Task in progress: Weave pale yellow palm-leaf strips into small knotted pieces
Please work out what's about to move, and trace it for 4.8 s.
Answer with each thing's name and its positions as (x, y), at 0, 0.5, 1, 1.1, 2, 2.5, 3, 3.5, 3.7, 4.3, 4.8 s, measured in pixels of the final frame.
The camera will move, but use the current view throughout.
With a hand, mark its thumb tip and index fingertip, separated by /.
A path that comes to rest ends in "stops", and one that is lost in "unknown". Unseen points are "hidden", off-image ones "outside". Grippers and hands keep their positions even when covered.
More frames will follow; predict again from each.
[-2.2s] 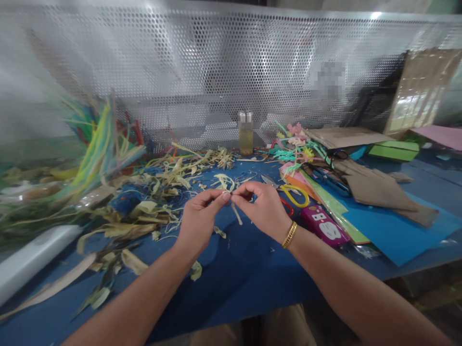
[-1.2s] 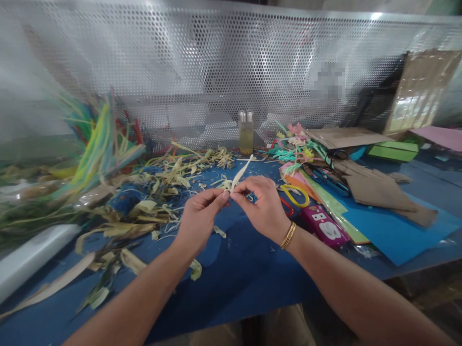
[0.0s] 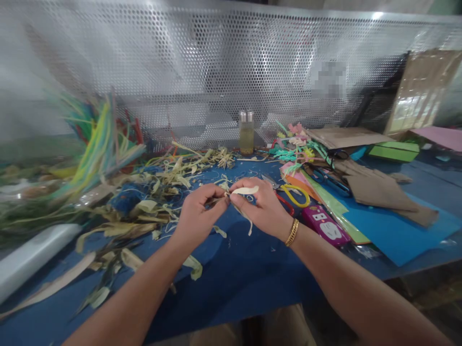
knotted pale yellow palm-leaf strips: (228, 194) (232, 192) (231, 191) (232, 190) (231, 188) (231, 188) (224, 188) (221, 186) (221, 187) (223, 190) (228, 193)
left hand: (227, 199)/(227, 203) (230, 197)/(231, 198) (226, 197)/(233, 191) (226, 198)/(235, 192) (231, 198)/(239, 192) (238, 204)/(240, 191) (225, 190)/(228, 197) (222, 187)/(217, 186) (221, 187)/(216, 186) (226, 190)/(221, 189) (228, 194)/(224, 193)
right hand: (231, 198)/(232, 194) (235, 194)/(236, 199) (233, 189)/(237, 200) (234, 189)/(238, 199) (234, 187)/(236, 198) (234, 189)/(235, 196) (226, 196)/(229, 197) (229, 194)/(228, 197) (229, 198)/(225, 202) (232, 204)/(225, 205) (240, 195)/(240, 200)

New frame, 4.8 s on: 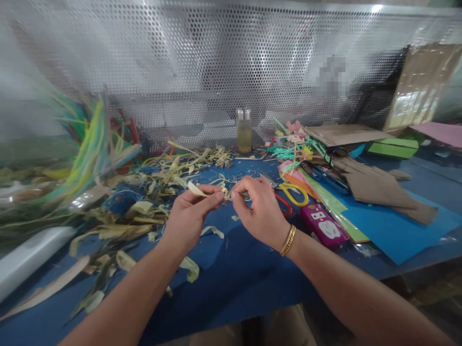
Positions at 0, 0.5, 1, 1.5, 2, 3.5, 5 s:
knotted pale yellow palm-leaf strips: (224, 193) (226, 193) (222, 192) (218, 188) (211, 185) (218, 188) (226, 199)
left hand: (224, 195)/(220, 193) (231, 199)/(225, 192) (223, 192)/(218, 191) (220, 188)/(214, 186) (213, 184)/(207, 184) (221, 190)/(215, 187) (228, 197)/(222, 196)
right hand: (237, 195)/(236, 201) (235, 194)/(244, 202) (229, 192)/(240, 193) (229, 194)/(238, 184) (242, 187)/(233, 178) (233, 190)/(233, 194) (230, 201)/(232, 201)

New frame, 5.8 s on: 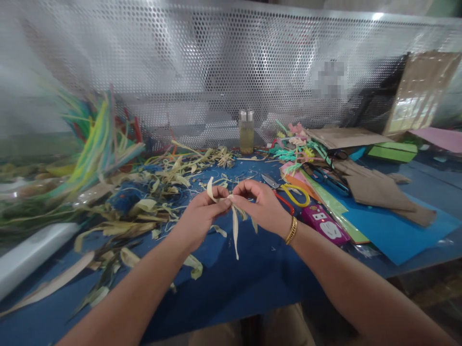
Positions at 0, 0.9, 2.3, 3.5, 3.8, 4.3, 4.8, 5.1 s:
knotted pale yellow palm-leaf strips: (230, 199) (232, 196) (240, 204) (233, 199) (236, 201) (237, 206) (237, 198) (231, 185)
left hand: (236, 199)/(229, 199) (232, 197)/(228, 197) (246, 209)/(240, 217) (232, 192)/(231, 207) (241, 205)/(235, 219) (245, 212)/(236, 225) (235, 193)/(237, 208) (214, 177)/(234, 188)
right hand: (234, 199)/(236, 202) (236, 194)/(235, 196) (255, 174)/(254, 172) (255, 172)/(252, 174) (237, 192)/(240, 204) (232, 201)/(236, 205) (247, 180)/(253, 175) (239, 189)/(248, 199)

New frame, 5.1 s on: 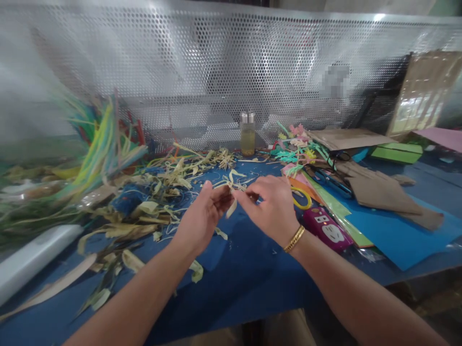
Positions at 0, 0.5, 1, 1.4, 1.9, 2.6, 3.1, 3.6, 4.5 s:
knotted pale yellow palm-leaf strips: (231, 187) (229, 192) (224, 191) (226, 190) (226, 195) (234, 197) (233, 202) (237, 199) (239, 204)
left hand: (214, 180)/(235, 191) (233, 195)/(228, 196) (226, 189)/(222, 191) (224, 188)/(230, 185) (233, 194)/(227, 201) (231, 192)/(237, 200) (239, 201)/(235, 209) (233, 196)/(237, 198) (243, 207)/(238, 208)
right hand: (239, 192)/(248, 201) (239, 202)/(240, 207) (234, 208)/(238, 215) (237, 196)/(237, 189) (241, 194)/(243, 201) (240, 189)/(242, 205) (238, 194)/(244, 202) (244, 189)/(250, 200) (243, 187)/(245, 193)

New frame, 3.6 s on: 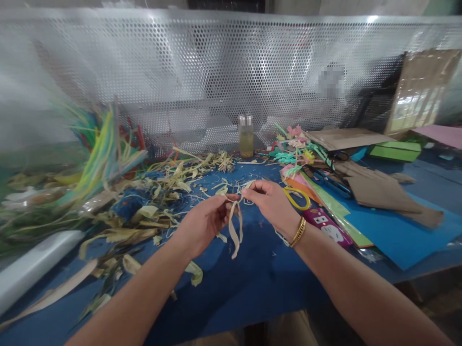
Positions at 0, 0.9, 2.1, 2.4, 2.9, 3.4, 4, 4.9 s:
left hand: (232, 199)/(236, 201) (242, 210)/(237, 211) (237, 201)/(238, 206) (239, 207)/(237, 212) (238, 206)/(239, 206) (236, 202)/(235, 202) (234, 202)/(231, 197) (234, 201)/(229, 205)
right hand: (242, 191)/(249, 202) (242, 189)/(244, 195) (244, 185)/(248, 194) (245, 187)/(249, 196) (247, 182)/(249, 191) (237, 194)/(238, 198) (236, 192)/(237, 200) (235, 199)/(238, 202)

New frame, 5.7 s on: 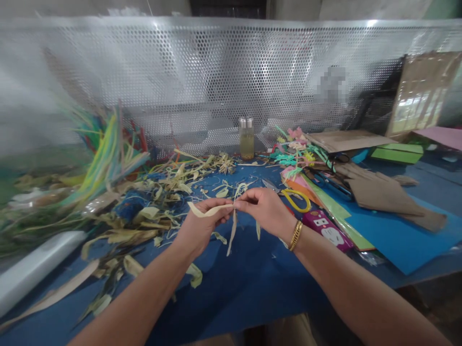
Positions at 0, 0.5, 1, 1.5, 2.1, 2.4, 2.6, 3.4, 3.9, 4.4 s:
knotted pale yellow palm-leaf strips: (234, 205) (237, 204) (237, 205) (238, 208) (234, 200) (234, 204) (233, 207) (234, 199) (234, 198) (240, 193)
left hand: (235, 206)/(232, 205) (237, 208)/(236, 205) (236, 203)/(236, 207) (241, 212)/(236, 215) (234, 205)/(232, 200) (236, 206)/(232, 206) (238, 208)/(232, 208) (223, 194)/(232, 200) (227, 196)/(235, 196) (240, 209)/(238, 194)
right hand: (233, 204)/(234, 207) (237, 203)/(237, 207) (237, 198)/(239, 204) (237, 200)/(243, 209) (238, 198)/(242, 204) (237, 202)/(240, 207) (239, 203)/(240, 208) (242, 195)/(242, 201) (241, 195)/(241, 201) (241, 192)/(241, 197)

